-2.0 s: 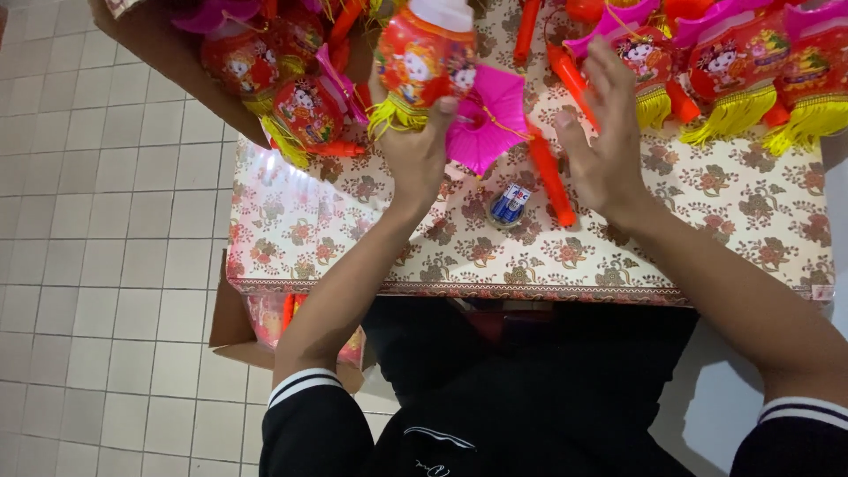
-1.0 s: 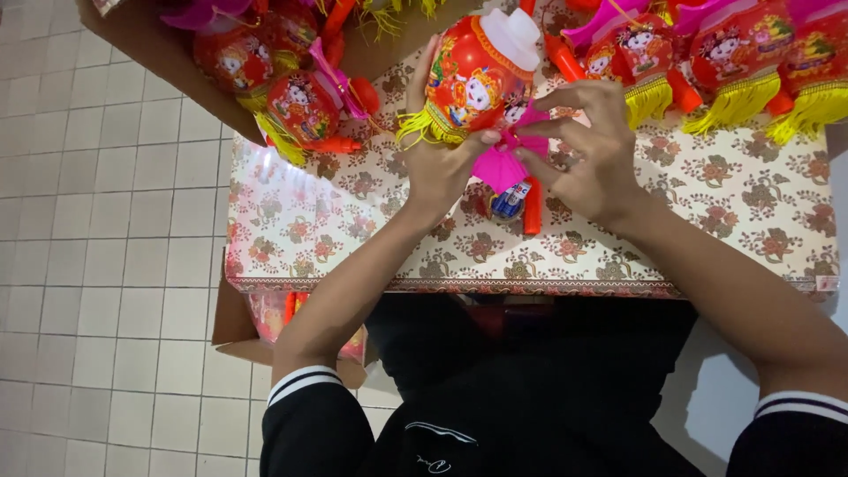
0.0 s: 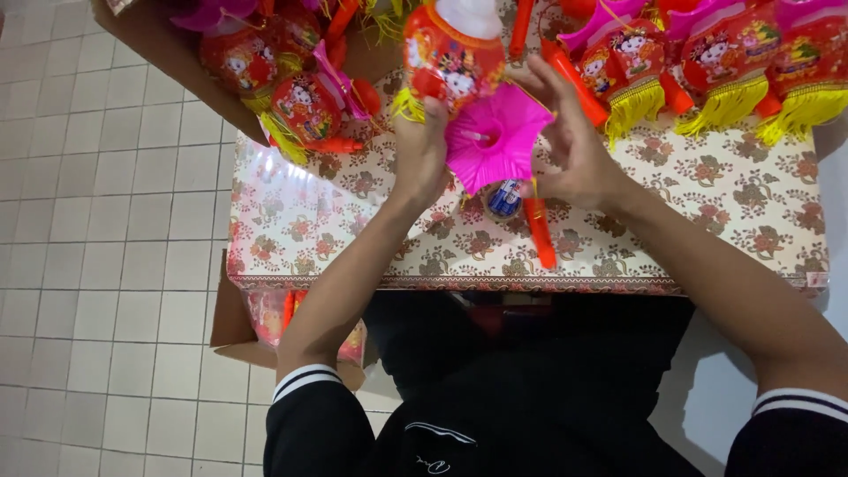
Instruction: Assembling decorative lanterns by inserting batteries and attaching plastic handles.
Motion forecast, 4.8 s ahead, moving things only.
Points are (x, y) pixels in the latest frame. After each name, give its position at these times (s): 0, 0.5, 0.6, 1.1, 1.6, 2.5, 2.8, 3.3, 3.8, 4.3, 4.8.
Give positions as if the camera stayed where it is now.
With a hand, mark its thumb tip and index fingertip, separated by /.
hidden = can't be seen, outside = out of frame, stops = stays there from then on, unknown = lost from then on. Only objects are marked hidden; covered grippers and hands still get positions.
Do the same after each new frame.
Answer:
red lantern body with yellow tassel: (452, 56) (487, 71) (485, 72) (456, 63) (458, 92) (484, 113) (485, 113) (505, 118) (489, 124) (490, 121) (491, 130)
pink plastic lantern roof: (496, 138) (520, 144) (521, 142) (573, 107) (574, 100) (545, 122) (537, 129) (559, 123) (543, 133) stops
orange lantern handle on string: (539, 229) (553, 248) (553, 248) (572, 239) (580, 220) (553, 235) (548, 239) (554, 246) (551, 243) (553, 243) (563, 260)
left hand: (432, 101)/(451, 72) (481, 121)/(458, 72) (478, 122)/(451, 72) (442, 92)/(400, 50) (442, 117)/(438, 55) (477, 149)/(474, 68) (474, 137)/(458, 110) (495, 163)/(497, 82) (498, 149)/(492, 85) (469, 150)/(473, 43) (505, 176)/(495, 92)
right hand: (516, 184)/(530, 57) (521, 186)/(544, 81) (524, 179)/(544, 85) (575, 140)/(603, 54) (560, 152)/(605, 52) (521, 180)/(558, 80) (512, 171)/(539, 95) (553, 150)/(546, 79) (525, 185)/(546, 88) (520, 182)/(540, 92) (526, 171)/(537, 87)

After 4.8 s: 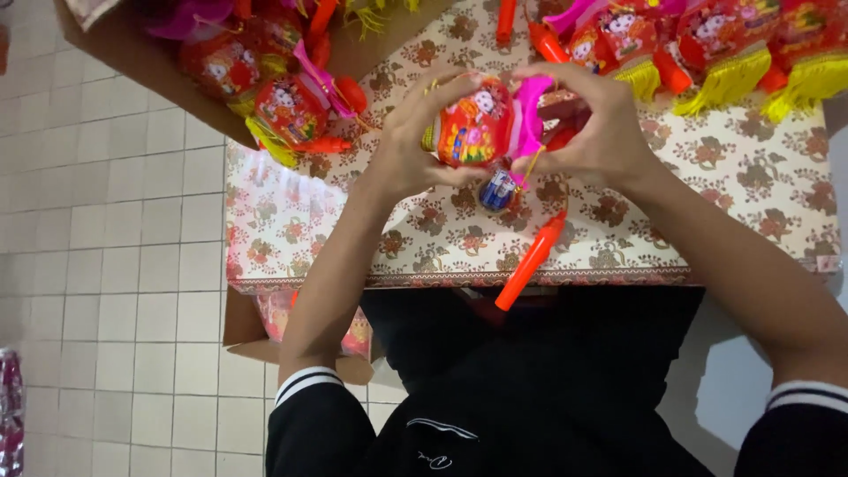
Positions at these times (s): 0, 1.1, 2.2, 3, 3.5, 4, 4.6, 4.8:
red lantern body with yellow tassel: (473, 122) (473, 117) (477, 135) (473, 142) (464, 128) (476, 140) (336, 44) (307, 35)
pink plastic lantern roof: (529, 122) (531, 124) (535, 138) (537, 146) (524, 141) (531, 151) (400, 26) outside
orange lantern handle on string: (530, 261) (549, 262) (553, 281) (550, 287) (549, 268) (555, 287) (530, 181) (519, 142)
left hand: (492, 169)/(473, 82) (435, 172)/(458, 59) (490, 183)/(471, 99) (488, 198)/(469, 106) (459, 186)/(456, 70) (491, 199)/(495, 111) (367, 93)/(290, 16) (325, 73)/(255, 23)
right hand: (509, 163)/(517, 75) (510, 183)/(530, 77) (531, 160)/(524, 99) (534, 112)/(517, 112) (500, 197)/(524, 91) (542, 124)/(517, 131) (551, 83)/(481, 96) (501, 161)/(501, 171)

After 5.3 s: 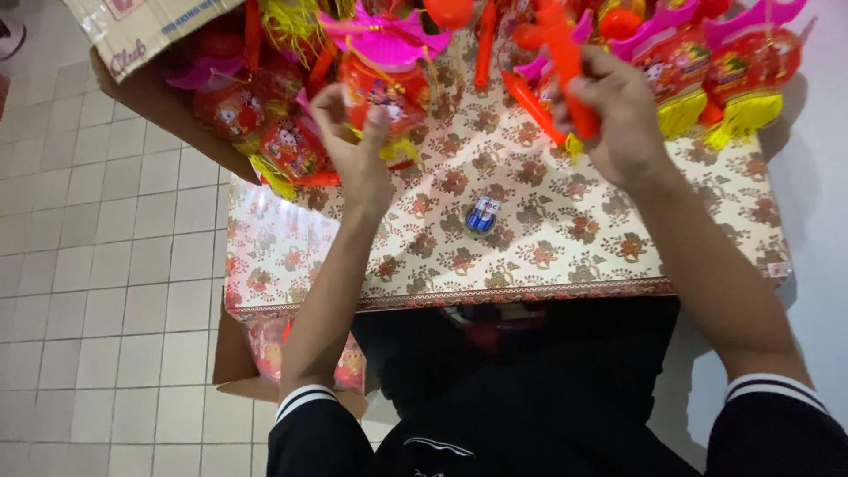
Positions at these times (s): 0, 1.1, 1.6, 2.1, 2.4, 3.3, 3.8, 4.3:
red lantern body with yellow tassel: (384, 90) outside outside outside outside stops
pink plastic lantern roof: (387, 36) hidden hidden hidden hidden outside stops
orange lantern handle on string: (567, 69) outside hidden hidden hidden hidden hidden hidden
red lantern with pink roof: (293, 148) (293, 148) (293, 148) (293, 148) (385, 55) (389, 50) (347, 131) (366, 151)
orange battery handle tube: (318, 180) (318, 180) (318, 180) (318, 180) (370, 153) (506, 83) (522, 124) (516, 137)
left hand: (379, 107)/(347, 87) outside outside (635, 13)/(590, 47) (429, 47)/(403, 27) (406, 84)/(350, 10) (361, 152)/(341, 94) (363, 146)/(344, 59)
right hand: (572, 88)/(556, 56) outside outside outside (542, 79)/(540, 70) (470, 97)/(484, 96) (526, 133)/(526, 114) (528, 139)/(516, 130)

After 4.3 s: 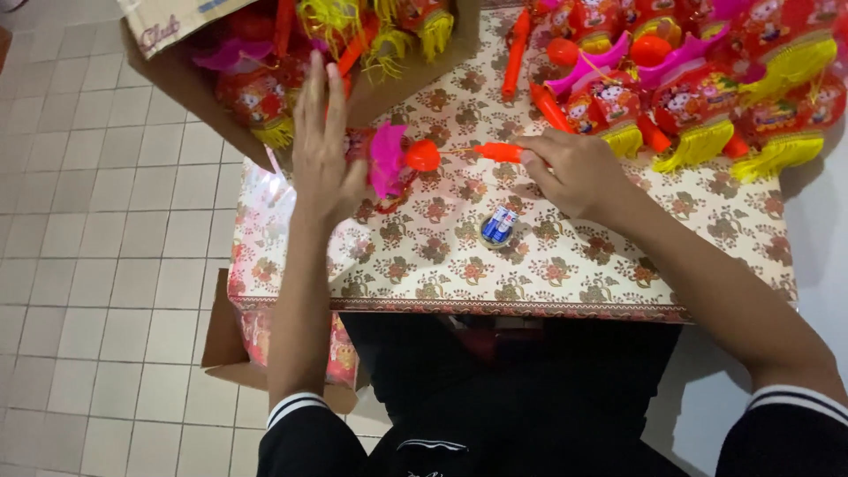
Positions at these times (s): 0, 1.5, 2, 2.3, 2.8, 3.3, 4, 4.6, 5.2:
left hand: (357, 150)/(344, 66) (494, 166)/(492, 147) (497, 169)/(493, 150) (499, 171)/(496, 152) (494, 167)/(492, 148) (498, 168)/(499, 149) (501, 168)/(498, 150) (493, 159)/(477, 163) (501, 174)/(501, 141)
right hand: (520, 158)/(510, 148) (510, 161)/(518, 146) (509, 168)/(517, 140) (518, 163)/(524, 148) (518, 161)/(516, 146) (514, 163)/(514, 147) stops

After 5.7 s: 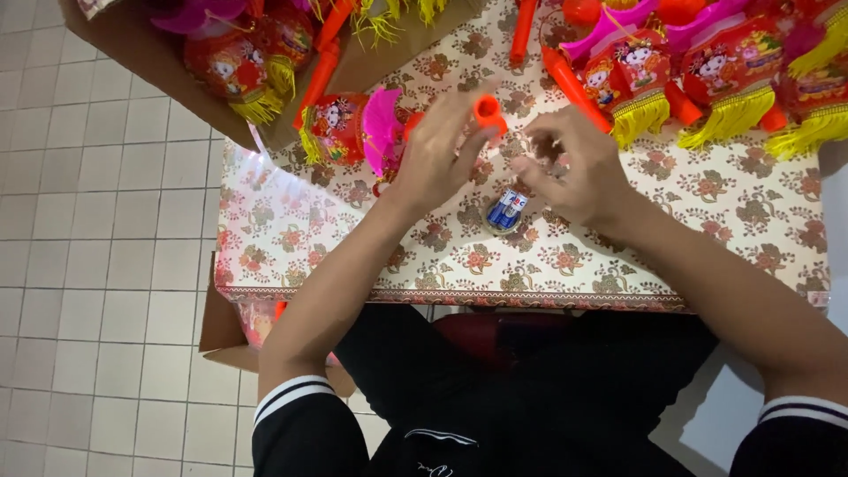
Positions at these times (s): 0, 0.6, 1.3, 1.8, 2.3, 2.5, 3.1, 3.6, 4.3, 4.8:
orange battery handle tube: (489, 111) (489, 104) (508, 132) (509, 136) (514, 140) (513, 140) (517, 146) (524, 147) (545, 125) (535, 140)
blue and white AA battery: (501, 207) (502, 206) (550, 138) (548, 138) (541, 144) (539, 142) hidden hidden hidden hidden
blue and white AA battery: (511, 211) (514, 211) (541, 155) (538, 153) (581, 154) (582, 145) (558, 150) (550, 140) hidden hidden
left hand: (496, 126)/(496, 84) (484, 119)/(488, 92) (501, 144)/(514, 113) (502, 147)/(517, 117) (502, 144)/(517, 126) (500, 142)/(516, 127) (511, 154)/(526, 130) (518, 166)/(525, 128) (498, 137)/(501, 112) (505, 153)/(508, 131)
right hand: (513, 159)/(524, 135) (499, 206)/(505, 194) (549, 154)/(566, 131) (548, 150)/(556, 129) (583, 169)/(616, 166) (588, 159)/(620, 154) (556, 162)/(587, 160) (526, 156)/(532, 125) (540, 125)/(520, 102) (530, 151)/(534, 130)

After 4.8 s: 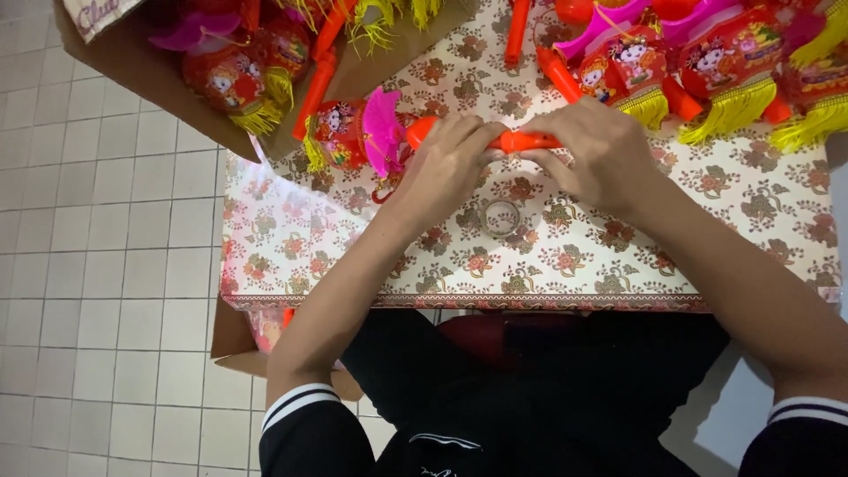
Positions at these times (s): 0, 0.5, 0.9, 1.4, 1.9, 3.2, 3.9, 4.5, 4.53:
red lantern with pink roof: (350, 133) (350, 133) (350, 133) (350, 133) (350, 133) (350, 133) (350, 133) (440, 137) (441, 137)
orange battery handle tube: (533, 142) (527, 155) (537, 152) (536, 145) (529, 142) (527, 160) (543, 155) (573, 94) (572, 94)
left hand: (503, 156)/(505, 134) (512, 167)/(512, 144) (508, 162)/(509, 139) (508, 159)/(506, 134) (508, 157)/(506, 132) (512, 167)/(512, 149) (498, 150)/(499, 143) (463, 129)/(424, 79) (461, 127)/(420, 79)
right hand: (527, 153)/(531, 132) (523, 164)/(531, 149) (533, 164)/(539, 141) (528, 166)/(535, 133) (529, 157)/(533, 135) (536, 162)/(526, 156) (544, 140)/(531, 162) (570, 101)/(553, 75) (568, 102)/(554, 75)

